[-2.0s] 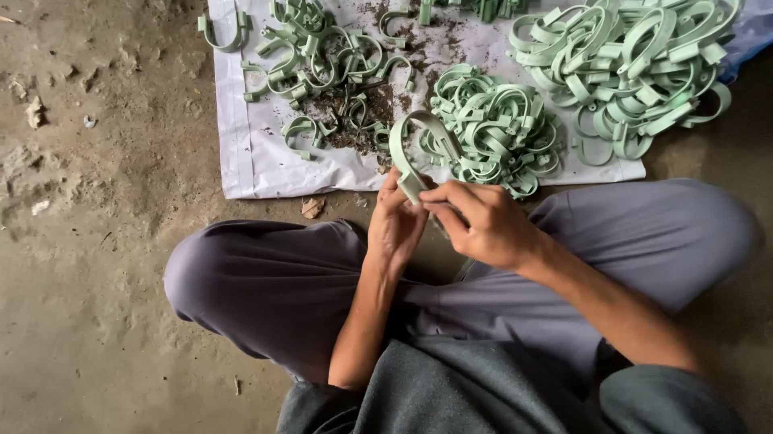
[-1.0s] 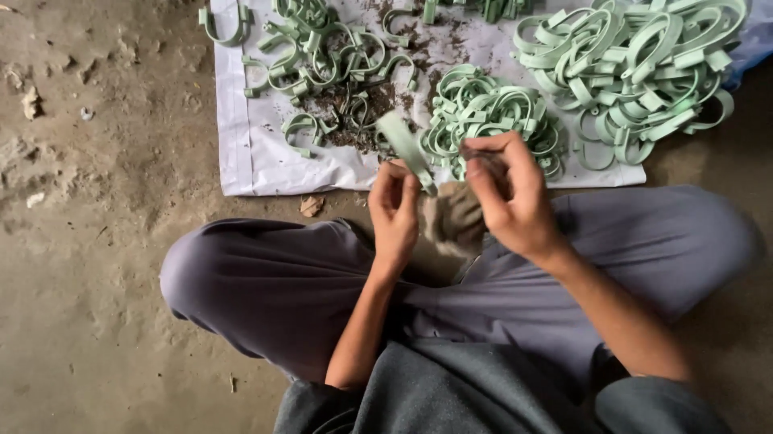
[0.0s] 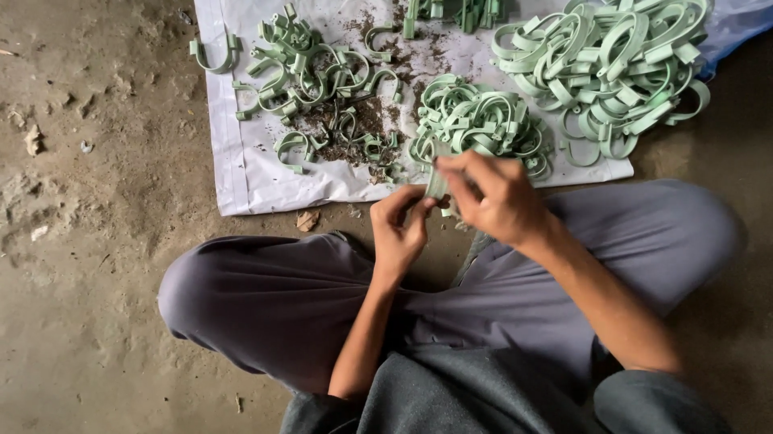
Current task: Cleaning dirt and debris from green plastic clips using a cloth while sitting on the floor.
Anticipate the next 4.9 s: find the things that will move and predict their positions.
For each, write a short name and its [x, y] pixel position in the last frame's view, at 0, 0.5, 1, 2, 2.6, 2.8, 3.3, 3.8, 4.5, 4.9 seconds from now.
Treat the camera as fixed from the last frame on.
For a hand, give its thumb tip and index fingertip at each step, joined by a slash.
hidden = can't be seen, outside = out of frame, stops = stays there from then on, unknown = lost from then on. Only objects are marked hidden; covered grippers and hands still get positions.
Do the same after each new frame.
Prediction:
green U-shaped plastic clip: [436, 176] [447, 178] [466, 183] [433, 174] [438, 182] [440, 181] [436, 179] [434, 180] [392, 188] [387, 182]
dirty brown cloth: [457, 205] [467, 225] [484, 215] [457, 210] [500, 189] [489, 187] [466, 206] [458, 201] [476, 199] [463, 212]
left hand: [434, 196]/[439, 198] [436, 209]/[440, 217] [439, 208]/[456, 223] [431, 199]/[431, 198] [425, 209]/[434, 201] [431, 203]/[445, 195] [426, 208]/[438, 207] [432, 209]/[436, 204] [426, 213]/[438, 199] [421, 209]/[435, 196]
right hand: [450, 172]/[443, 172] [466, 164]/[461, 168] [482, 159]/[479, 156] [457, 198]/[452, 204] [476, 169]/[480, 154] [471, 149]/[470, 139] [478, 154]/[470, 155] [453, 174]/[442, 170] [462, 161]/[466, 175] [456, 168]/[457, 186]

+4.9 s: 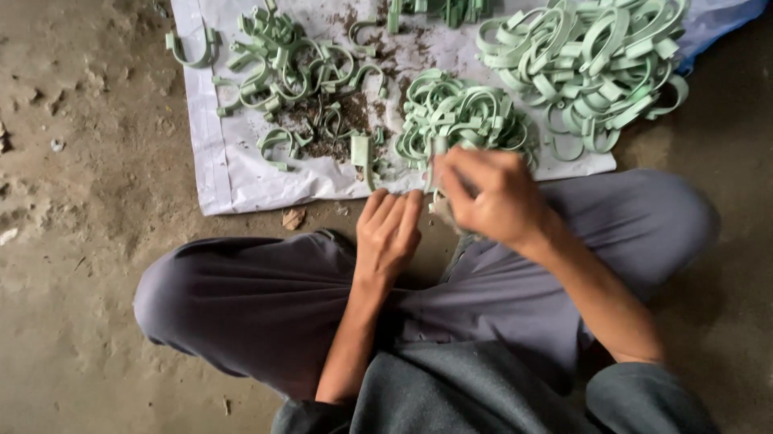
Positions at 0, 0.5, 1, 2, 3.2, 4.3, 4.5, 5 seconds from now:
green U-shaped plastic clip: [372, 181] [426, 173] [419, 175] [434, 172] [420, 169] [416, 156] [423, 170] [424, 174]
dirty brown cloth: [449, 210] [471, 227] [456, 197] [464, 182] [443, 218] [433, 242] [439, 231] [443, 235]
left hand: [407, 208]/[421, 194] [407, 207]/[424, 220] [397, 205]/[414, 199] [446, 225]/[443, 211] [423, 215]/[424, 222] [413, 206]/[416, 214] [428, 221]/[425, 222] [429, 226]/[430, 219]
right hand: [442, 166]/[443, 183] [452, 157]/[451, 132] [458, 147]/[452, 108] [448, 154]/[451, 121] [414, 176]/[411, 175] [409, 189]/[406, 188] [419, 178]/[412, 178] [423, 178]/[414, 179]

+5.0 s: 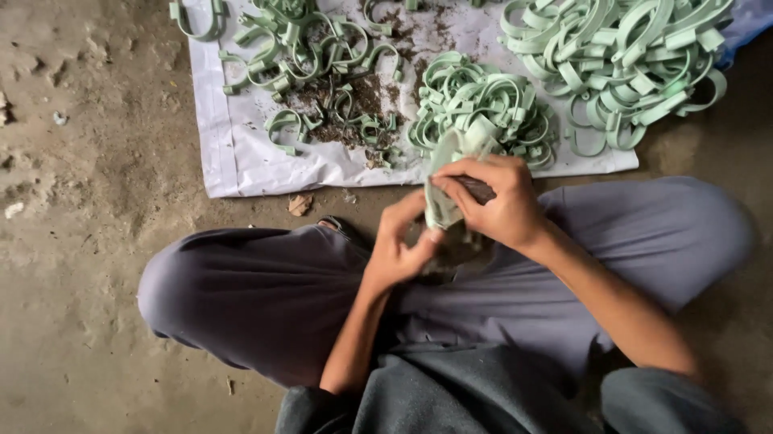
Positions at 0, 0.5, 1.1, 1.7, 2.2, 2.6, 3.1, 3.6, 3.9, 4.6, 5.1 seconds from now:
green U-shaped plastic clip: [442, 169] [435, 170] [437, 179] [440, 180] [439, 180] [441, 181] [441, 181] [454, 201] [435, 208] [416, 191] [435, 180]
dirty brown cloth: [459, 235] [458, 233] [461, 196] [454, 197] [461, 233] [461, 204] [474, 198] [494, 174] [477, 211] [452, 219] [461, 218]
left hand: [446, 226]/[446, 217] [434, 215]/[438, 221] [462, 260]/[432, 220] [426, 206]/[438, 218] [430, 209]/[440, 221] [432, 217]/[439, 224] [431, 216]/[437, 223] [445, 236]/[438, 214] [443, 229]/[432, 206] [425, 213]/[412, 200] [433, 210]/[422, 177]
right hand: [441, 173]/[431, 173] [432, 183]/[428, 182] [447, 144]/[449, 146] [453, 169]/[441, 171] [455, 156]/[445, 159] [456, 164]/[437, 161] [460, 150]/[442, 147] [479, 144]/[481, 141] [448, 183]/[443, 179] [422, 200]/[431, 211] [463, 152]/[462, 157]

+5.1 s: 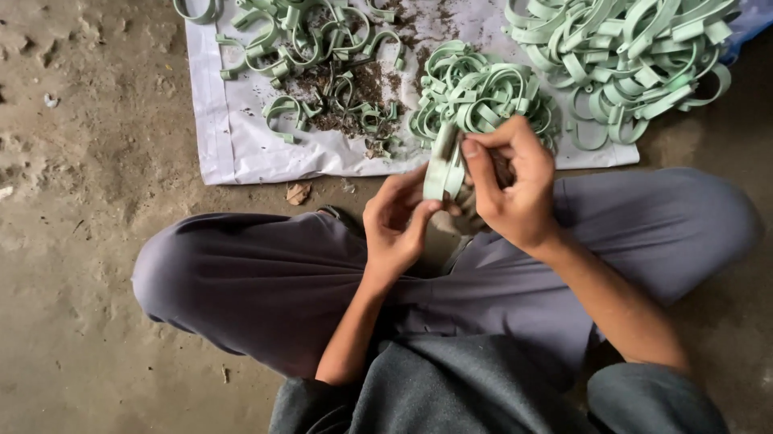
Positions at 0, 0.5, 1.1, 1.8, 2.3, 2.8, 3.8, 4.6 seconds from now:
green U-shaped plastic clip: [441, 169] [426, 174] [392, 166] [454, 181] [465, 163] [495, 153] [446, 156] [443, 163]
dirty brown cloth: [466, 207] [475, 191] [451, 190] [474, 152] [477, 171] [506, 164] [472, 199] [465, 198]
left hand: [437, 199]/[427, 166] [440, 196]/[436, 200] [416, 181]/[427, 179] [464, 211]/[460, 207] [405, 193]/[411, 194] [471, 257]/[477, 187] [446, 211]/[447, 205] [431, 208]/[433, 215]
right hand: [470, 140]/[469, 146] [445, 167]/[444, 169] [461, 161]/[465, 159] [441, 155]/[448, 156] [492, 115]/[499, 120] [550, 137]/[552, 149] [459, 171]/[437, 175] [474, 154]/[449, 147]

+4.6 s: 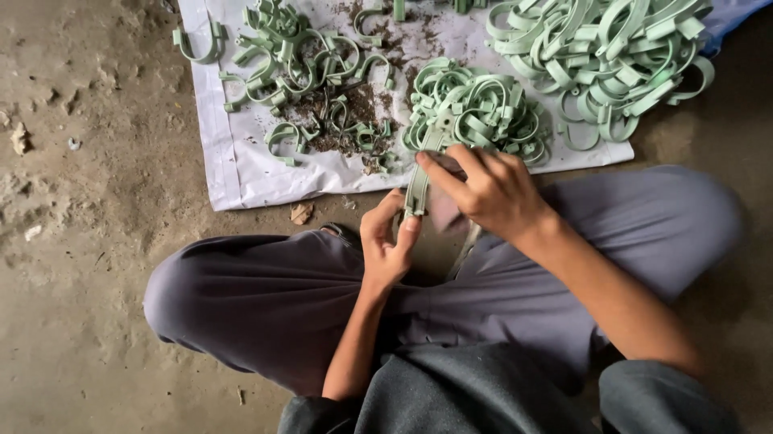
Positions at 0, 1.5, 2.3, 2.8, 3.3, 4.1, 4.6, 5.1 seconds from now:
green U-shaped plastic clip: [423, 171] [384, 199] [417, 161] [410, 153] [425, 159] [430, 167] [439, 167] [417, 167]
dirty brown cloth: [447, 203] [449, 183] [447, 201] [438, 172] [456, 202] [448, 198] [466, 208] [453, 203]
left hand: [414, 214]/[418, 222] [360, 196]/[375, 200] [429, 210]/[418, 186] [419, 204]/[416, 179] [424, 213]/[423, 187] [429, 209]/[426, 183] [442, 214]/[444, 194] [420, 201]/[430, 202]
right hand: [451, 161]/[428, 157] [426, 199]/[416, 165] [425, 190]/[423, 191] [424, 187]/[412, 183] [436, 188]/[439, 180] [440, 157]/[435, 161] [459, 165]/[467, 168] [423, 186]/[425, 191]

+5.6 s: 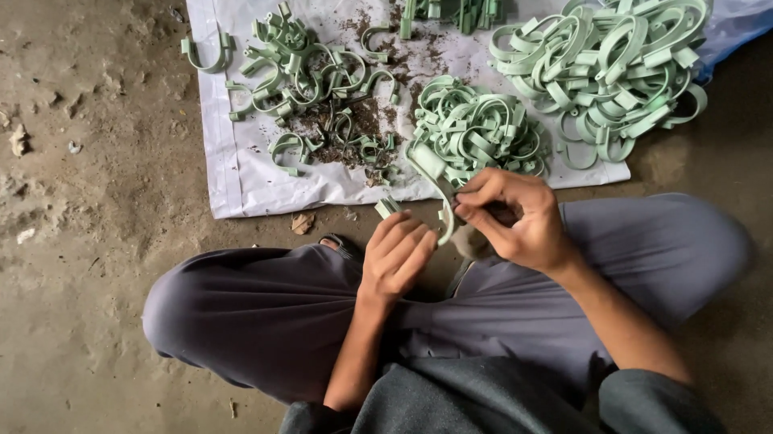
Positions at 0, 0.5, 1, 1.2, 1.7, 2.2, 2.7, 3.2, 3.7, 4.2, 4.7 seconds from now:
green U-shaped plastic clip: [440, 199] [436, 195] [397, 207] [417, 215] [405, 204] [465, 219] [456, 208] [468, 189] [460, 189] [457, 192] [424, 189]
dirty brown cloth: [476, 235] [465, 232] [470, 214] [462, 215] [471, 207] [478, 217] [482, 213] [495, 199] [492, 187] [491, 244] [462, 225]
left hand: [434, 244]/[435, 240] [440, 227]/[445, 223] [435, 234]/[439, 221] [443, 242]/[447, 228] [428, 225]/[430, 217] [443, 250]/[461, 258] [449, 256]/[451, 228] [476, 243]/[464, 223] [464, 229]/[470, 219] [465, 239]/[460, 228] [413, 232]/[426, 238]
right hand: [458, 206]/[461, 209] [454, 205]/[454, 204] [459, 186]/[454, 188] [470, 173]/[463, 177] [483, 182]/[475, 187] [469, 203]/[460, 154] [471, 182]/[465, 154] [481, 168]/[485, 140] [470, 177]/[482, 151] [447, 179]/[453, 177] [436, 170]/[426, 166]

